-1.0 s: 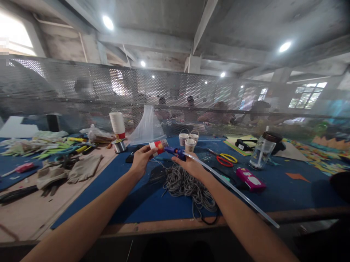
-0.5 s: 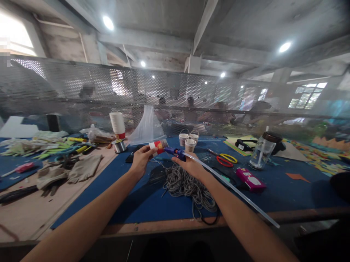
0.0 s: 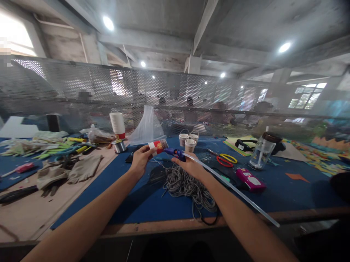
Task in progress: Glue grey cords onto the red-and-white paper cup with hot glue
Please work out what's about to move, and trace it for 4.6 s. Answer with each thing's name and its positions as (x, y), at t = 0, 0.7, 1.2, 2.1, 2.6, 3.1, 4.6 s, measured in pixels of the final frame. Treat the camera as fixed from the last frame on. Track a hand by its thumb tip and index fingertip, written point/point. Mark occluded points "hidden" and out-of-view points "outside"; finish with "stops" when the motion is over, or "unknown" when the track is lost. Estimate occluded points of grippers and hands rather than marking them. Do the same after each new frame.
red-and-white paper cup: (157, 146) (157, 146) (159, 148) (161, 149) (159, 149) (160, 148) (168, 151)
blue hot glue gun: (177, 154) (177, 153) (178, 153) (181, 148) (187, 144) (186, 152) hidden
left hand: (157, 148)/(156, 145) (158, 148)/(157, 146) (160, 149)/(159, 147) (161, 150)/(160, 148) (159, 150)/(157, 148) (159, 150)/(158, 147) (167, 154)/(166, 149)
right hand: (173, 158)/(179, 160) (173, 158)/(179, 160) (174, 157)/(180, 160) (176, 154)/(178, 155) (186, 148)/(187, 152) (185, 154)/(190, 156) (176, 154)/(176, 154)

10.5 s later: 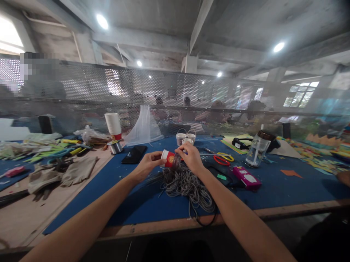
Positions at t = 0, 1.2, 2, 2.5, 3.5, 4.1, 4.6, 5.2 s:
red-and-white paper cup: (170, 159) (170, 158) (167, 152) (164, 152) (163, 151) (162, 151) (160, 150) (159, 149)
left hand: (168, 161)/(170, 156) (167, 160)/(170, 155) (164, 156)/(165, 151) (162, 153)/(164, 151) (161, 152)/(162, 152) (160, 151)/(160, 151) (158, 151)/(158, 150) (158, 152)/(158, 149)
right hand: (177, 150)/(178, 152) (178, 149)/(177, 151) (176, 150)/(179, 148) (171, 157)/(176, 145) (174, 155)/(175, 145) (176, 154)/(175, 153) (175, 155)/(177, 159) (189, 152)/(192, 156)

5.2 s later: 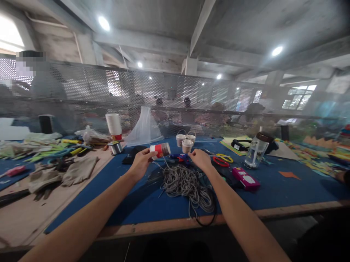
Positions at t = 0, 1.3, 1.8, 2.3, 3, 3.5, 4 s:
blue hot glue gun: (183, 156) (184, 143) (181, 139) (180, 143) (180, 147) (177, 150) (177, 150)
right hand: (189, 153)/(192, 157) (188, 147)/(186, 147) (182, 148)/(182, 145) (177, 150)/(177, 150) (176, 152)/(177, 151) (173, 154)/(176, 151) (173, 155)/(176, 151)

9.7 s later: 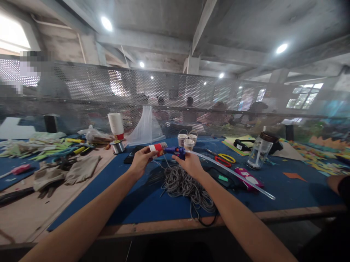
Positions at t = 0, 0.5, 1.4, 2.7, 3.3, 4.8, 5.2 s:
red-and-white paper cup: (158, 148) (159, 149) (158, 150) (162, 150) (163, 150) (168, 155) (168, 155)
blue hot glue gun: (177, 151) (178, 151) (187, 145) hidden hidden (183, 154) (183, 154)
left hand: (159, 151)/(158, 148) (160, 153)/(160, 148) (158, 152)/(157, 148) (162, 153)/(161, 148) (163, 153)/(162, 148) (168, 158)/(169, 152) (168, 158)/(169, 152)
right hand: (173, 156)/(179, 154) (174, 155)/(178, 152) (185, 149)/(186, 154) (170, 157)/(172, 158) (172, 156)/(173, 157) (175, 153)/(175, 153) (176, 152)/(177, 153)

